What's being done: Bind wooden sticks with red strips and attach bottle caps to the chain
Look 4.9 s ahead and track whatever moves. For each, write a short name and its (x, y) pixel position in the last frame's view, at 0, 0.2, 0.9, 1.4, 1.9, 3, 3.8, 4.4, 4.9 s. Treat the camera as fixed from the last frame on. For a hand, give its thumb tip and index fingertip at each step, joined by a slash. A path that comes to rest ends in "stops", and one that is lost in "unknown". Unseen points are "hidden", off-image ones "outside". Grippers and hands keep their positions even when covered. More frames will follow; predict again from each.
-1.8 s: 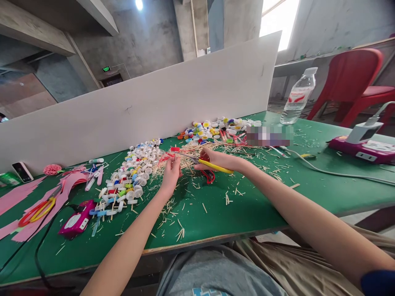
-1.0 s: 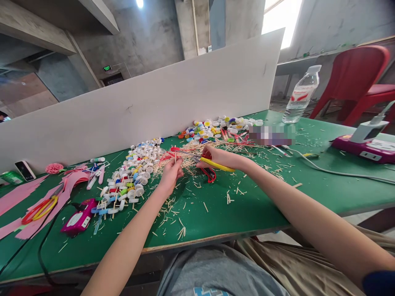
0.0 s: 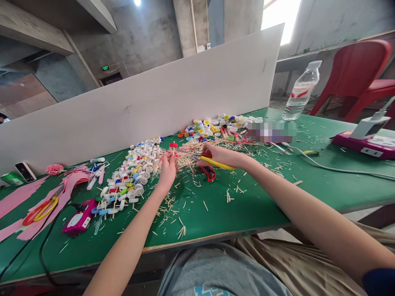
scissors with yellow and red handles: (208, 159) (208, 158) (209, 156) (213, 149) (213, 148) (216, 105) (223, 134) (212, 159) (207, 160)
red bottle cap on a wooden stick: (173, 146) (173, 145) (167, 146) (164, 146) (168, 144) (178, 147) (175, 147) (178, 144) (188, 147)
right hand: (198, 166)/(203, 156) (198, 165)/(203, 156) (199, 164)/(204, 155) (202, 154)/(212, 145) (200, 153)/(210, 145) (206, 115)/(214, 101) (212, 138)/(219, 128) (203, 165)/(208, 155) (200, 167)/(205, 158)

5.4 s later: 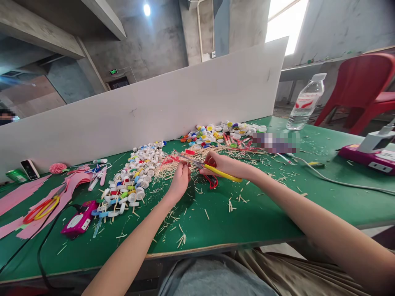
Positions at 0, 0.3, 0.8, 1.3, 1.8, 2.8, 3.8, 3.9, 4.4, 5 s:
scissors with yellow and red handles: (209, 166) (210, 167) (209, 169) (208, 171) (206, 174) (203, 178) (208, 173) (208, 172) (208, 173) (206, 177)
red bottle cap on a wooden stick: (190, 152) (191, 153) (191, 154) (190, 156) (186, 166) (185, 168) (190, 156) (190, 157) (190, 157) (188, 167)
left hand: (188, 161)/(190, 167) (188, 161)/(191, 166) (187, 164)/(191, 167) (184, 166)/(188, 168) (182, 161)/(183, 165) (181, 157)/(180, 170) (189, 165)/(188, 179) (188, 166)/(187, 180) (187, 167)/(186, 180) (182, 161)/(181, 170)
right hand: (201, 173)/(206, 165) (201, 174)/(207, 165) (200, 174)/(214, 174) (199, 170)/(210, 169) (200, 176)/(208, 169) (197, 179)/(207, 174) (197, 174)/(209, 177) (197, 175)/(209, 178) (197, 175)/(210, 177) (200, 179)/(209, 173)

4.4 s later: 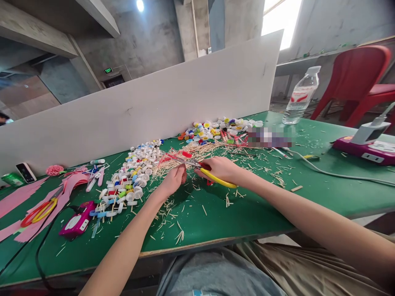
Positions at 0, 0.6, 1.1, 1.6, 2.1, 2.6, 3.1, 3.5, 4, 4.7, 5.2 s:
red bottle cap on a wooden stick: (187, 155) (185, 164) (184, 167) (190, 151) (188, 151) (189, 151) (188, 151) (186, 157) (177, 164) (186, 156) (188, 150)
left hand: (184, 165)/(183, 178) (178, 158)/(178, 168) (181, 158)/(179, 171) (173, 157)/(174, 159) (182, 159)/(185, 166) (183, 160)/(185, 170) (184, 161)/(186, 169) (166, 154)/(173, 157) (182, 158)/(177, 169) (168, 156)/(172, 160) (183, 161)/(186, 163)
right hand: (194, 172)/(207, 174) (197, 176)/(206, 170) (195, 178)/(205, 173) (197, 167)/(210, 166) (194, 170)/(206, 172) (193, 169)/(206, 173) (195, 168)/(208, 171) (197, 171)/(208, 166) (195, 177)/(203, 169) (195, 171)/(208, 169) (194, 170)/(207, 173)

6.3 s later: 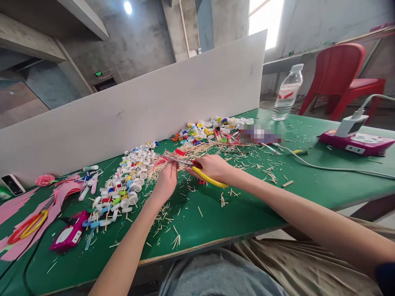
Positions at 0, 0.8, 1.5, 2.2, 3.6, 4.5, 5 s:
scissors with yellow and red handles: (197, 168) (197, 172) (198, 170) (215, 158) (212, 155) (208, 153) (216, 156)
red bottle cap on a wooden stick: (180, 152) (175, 162) (178, 161) (180, 160) hidden hidden hidden
red and black utility knife: (202, 181) (202, 181) (202, 181) (202, 181) (202, 181) (202, 181) (196, 171)
thin wooden stick: hidden hidden hidden hidden hidden (153, 155) (172, 170)
left hand: (174, 161)/(178, 167) (182, 157)/(175, 166) (169, 153)/(173, 164) (182, 162)/(182, 162) (152, 141)/(151, 143) (152, 153)/(152, 150) (171, 169)/(173, 168)
right hand: (185, 169)/(199, 172) (187, 174)/(198, 167) (189, 173)/(203, 170) (216, 161)/(221, 159) (214, 160)/(220, 159) (203, 153)/(205, 156) (195, 174)/(196, 166)

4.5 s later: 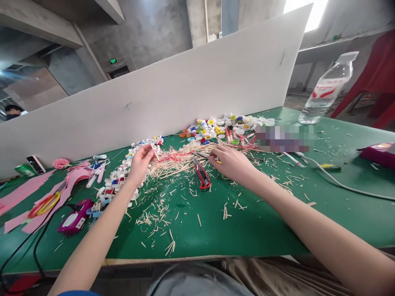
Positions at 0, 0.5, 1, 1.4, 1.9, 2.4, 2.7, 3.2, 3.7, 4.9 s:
scissors with yellow and red handles: (215, 158) (221, 164) stops
red and black utility knife: (202, 174) (202, 175) (199, 169) (201, 163) (194, 176) (196, 179) (203, 169) (204, 174) (203, 174) (204, 160)
thin wooden stick: (156, 153) (175, 171) (174, 173) (173, 173) (172, 173) (171, 176) (170, 172) (169, 170) (171, 173) (181, 171)
left hand: (155, 151)/(155, 148) (174, 169)/(175, 168) (172, 169)/(175, 170) (171, 168)/(174, 169) (170, 168)/(172, 169) (170, 170)/(170, 173) (168, 168)/(168, 171) (169, 167)/(167, 169) (172, 166)/(167, 172) (180, 169)/(186, 173)
right hand: (210, 156)/(212, 159) (198, 177)/(201, 168) (204, 176)/(202, 169) (207, 169)/(204, 163) (201, 180)/(191, 172) (204, 182)/(199, 178) (205, 174)/(202, 168) (194, 168)/(203, 177) (193, 169)/(205, 179) (198, 162)/(207, 170)

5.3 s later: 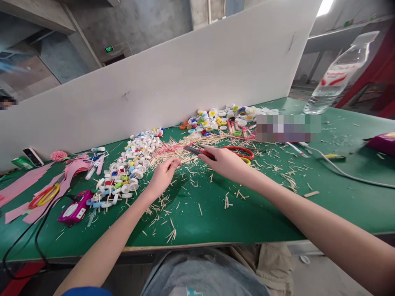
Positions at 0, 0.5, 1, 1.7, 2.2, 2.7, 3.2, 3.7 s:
red and black utility knife: (204, 153) (203, 154) (197, 155) (182, 155) (184, 155) stops
thin wooden stick: (182, 161) (184, 159) (174, 163) (170, 154) stops
left hand: (179, 160)/(182, 166) (178, 162)/(180, 158) (171, 154)/(172, 165) (172, 152)/(171, 156) unknown
right hand: (200, 155)/(207, 161) (200, 157)/(204, 160) (197, 158)/(195, 157) (178, 154)/(180, 152) (179, 156)/(185, 154) (180, 159)/(188, 157) (179, 162)/(185, 157) (181, 159)/(186, 157)

